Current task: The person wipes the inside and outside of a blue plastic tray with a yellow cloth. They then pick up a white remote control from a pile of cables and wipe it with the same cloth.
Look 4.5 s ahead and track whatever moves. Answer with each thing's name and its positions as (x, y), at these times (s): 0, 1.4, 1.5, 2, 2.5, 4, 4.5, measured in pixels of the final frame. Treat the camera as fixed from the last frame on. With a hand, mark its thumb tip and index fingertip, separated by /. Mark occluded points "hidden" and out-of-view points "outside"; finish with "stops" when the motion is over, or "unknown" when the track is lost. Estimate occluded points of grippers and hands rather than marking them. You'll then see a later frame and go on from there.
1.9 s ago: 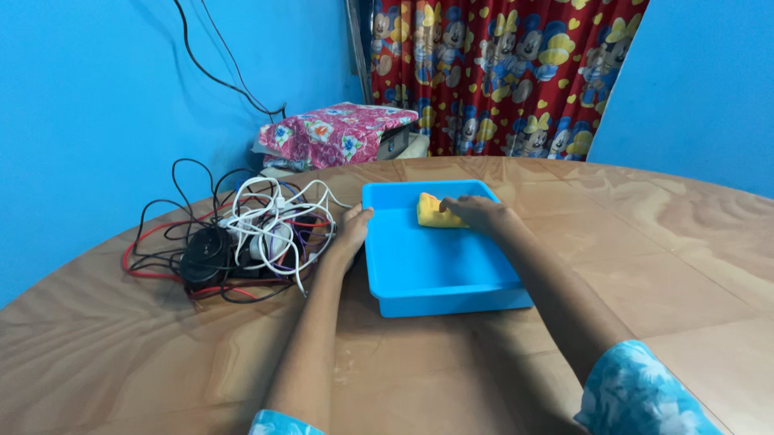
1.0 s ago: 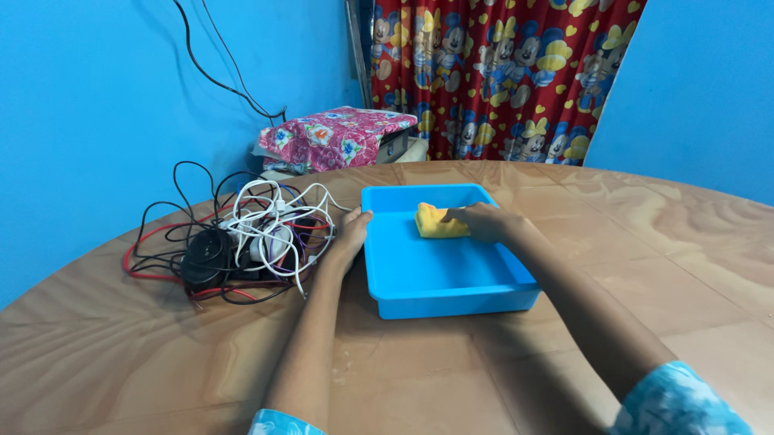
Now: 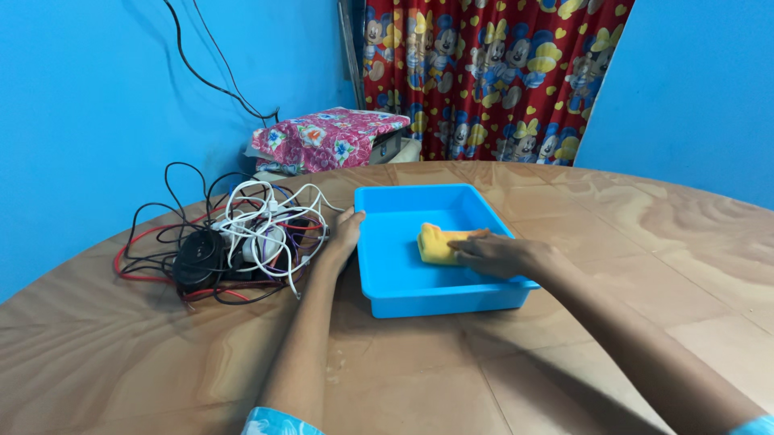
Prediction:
yellow cloth: (451, 247) (463, 271) (458, 275) (401, 278) (387, 225) (459, 250) (456, 275)
right hand: (455, 255)/(448, 241) (506, 271)/(465, 273) (502, 277)/(464, 282) (432, 277)/(408, 283) (407, 231)/(400, 234) (485, 250)/(461, 248) (490, 278)/(465, 281)

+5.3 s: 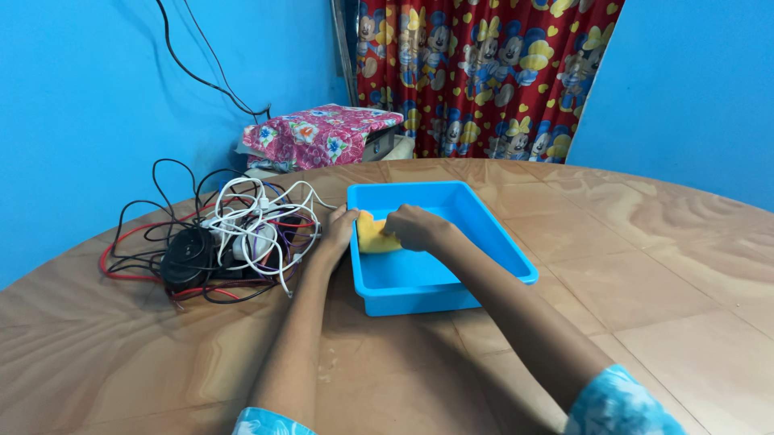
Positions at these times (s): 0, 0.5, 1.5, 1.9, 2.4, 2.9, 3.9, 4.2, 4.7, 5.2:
blue plastic tray: (432, 248) (431, 247) (431, 249) (431, 249) (428, 252) (430, 246) (421, 199) stops
yellow cloth: (382, 234) (385, 212) (427, 276) (424, 267) (440, 236) (464, 204) (421, 78) (417, 79) (394, 99) (459, 102)
left hand: (356, 210)/(365, 207) (354, 211)/(362, 206) (355, 211)/(364, 206) (356, 210)/(363, 207) (397, 219)/(392, 213) (408, 297)/(385, 292) (370, 87)/(378, 97) (350, 75)/(370, 92) (324, 107)/(347, 151) (328, 105)/(354, 159)
right hand: (405, 235)/(380, 236) (396, 222)/(385, 210) (476, 275)/(428, 287) (445, 279)/(415, 260) (452, 241)/(446, 234) (475, 218)/(469, 192) (426, 112)/(419, 34) (412, 109)/(396, 60) (373, 133)/(371, 85) (426, 113)/(449, 91)

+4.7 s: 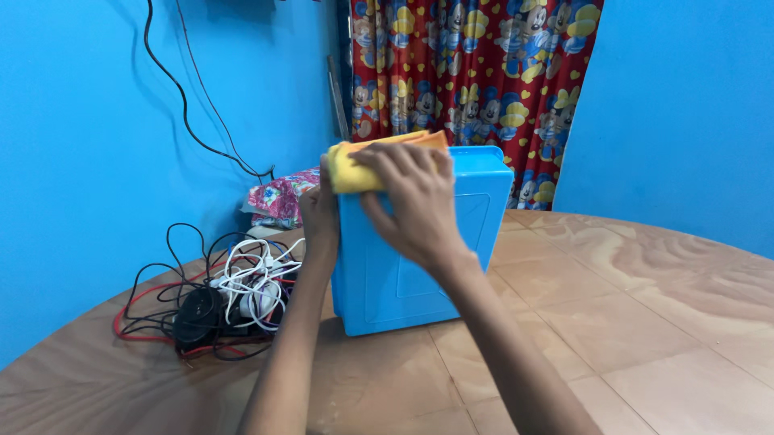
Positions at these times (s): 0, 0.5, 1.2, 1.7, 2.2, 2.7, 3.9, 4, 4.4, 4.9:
yellow cloth: (380, 163) (436, 162) (402, 169) (441, 162) (420, 167) (461, 164) (495, 165) (491, 166) (386, 182) (497, 167)
left hand: (321, 168)/(343, 204) (324, 167)/(349, 211) (323, 168)/(347, 208) (323, 169)/(343, 215) (326, 171)/(350, 213) (331, 173)/(348, 218) (333, 173)/(350, 220) (332, 173)/(352, 219) (332, 180)/(362, 207) (333, 176)/(351, 223)
right hand: (363, 191)/(360, 152) (408, 172)/(428, 153) (362, 201)/(383, 155) (426, 159)/(436, 151) (384, 195)/(402, 157) (433, 169)/(457, 151) (511, 148)/(501, 157) (493, 151)/(490, 155) (358, 221)/(364, 169) (479, 169)/(497, 155)

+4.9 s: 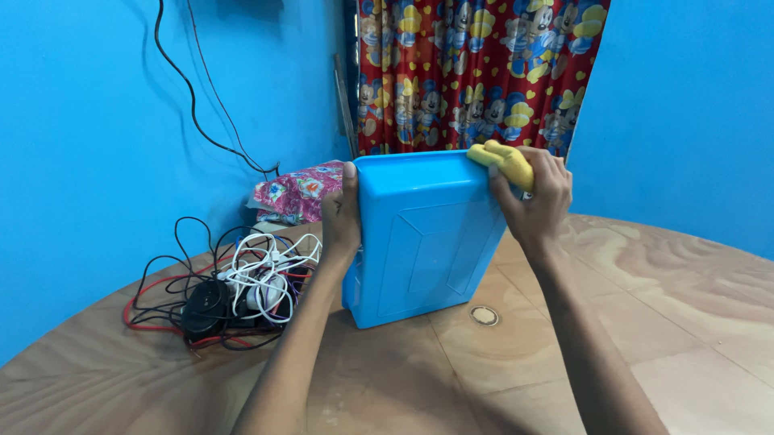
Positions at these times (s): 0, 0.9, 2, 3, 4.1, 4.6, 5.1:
blue plastic tray: (426, 238) (425, 237) (426, 240) (441, 231) (426, 244) (429, 245) (435, 245)
yellow cloth: (509, 166) (459, 166) (507, 168) (403, 177) (466, 189) (483, 196) (398, 209)
left hand: (346, 172)/(362, 219) (345, 171)/(362, 216) (480, 214)/(456, 154) (398, 245)/(389, 220) (329, 180)/(353, 217) (333, 183)/(351, 223) (331, 185)/(363, 216)
right hand: (491, 167)/(510, 153) (428, 184)/(448, 152) (479, 184)/(492, 153) (393, 203)/(397, 163) (458, 188)/(471, 180) (475, 200)/(481, 186) (392, 219)/(400, 200)

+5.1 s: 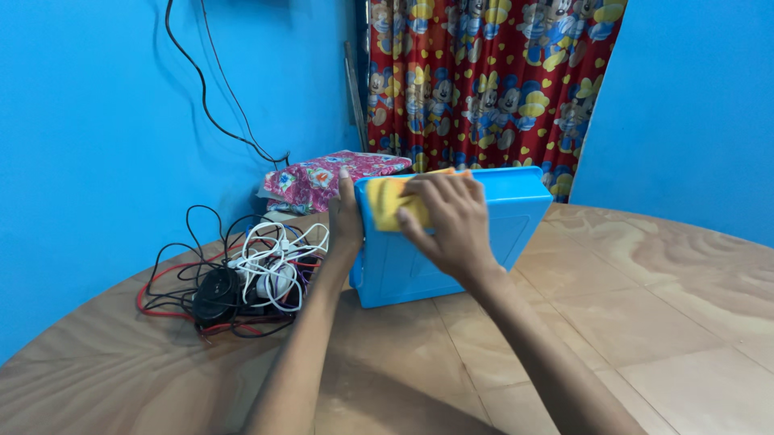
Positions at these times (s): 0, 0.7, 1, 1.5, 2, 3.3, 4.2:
yellow cloth: (409, 199) (509, 187) (415, 198) (450, 194) (523, 184) (524, 184) (451, 199)
right hand: (402, 210)/(411, 191) (506, 184)/(511, 176) (394, 218)/(414, 188) (433, 208)/(447, 179) (515, 186)/(523, 169) (519, 184)/(526, 170) (434, 213)/(449, 185)

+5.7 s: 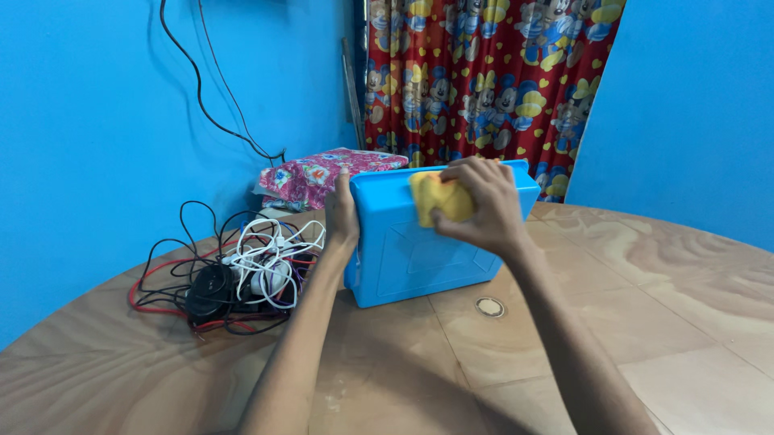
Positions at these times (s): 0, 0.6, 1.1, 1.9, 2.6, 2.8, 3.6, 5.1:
blue plastic tray: (437, 233) (430, 235) (429, 235) (438, 217) (453, 215) (447, 221) stops
yellow cloth: (447, 197) (507, 191) (501, 192) (507, 169) (392, 147) (382, 159) (490, 156) (507, 142)
left hand: (341, 169)/(361, 202) (329, 167)/(359, 198) (415, 166)/(401, 150) (482, 128)/(454, 160) (378, 165)/(400, 178) (365, 190)/(385, 202) (358, 175)/(394, 200) (353, 175)/(378, 218)
right hand: (436, 214)/(447, 180) (500, 201)/(511, 171) (491, 202)/(500, 173) (498, 176)/(513, 150) (377, 152)/(390, 119) (365, 166)/(381, 135) (486, 148)/(497, 137) (500, 149)/(519, 133)

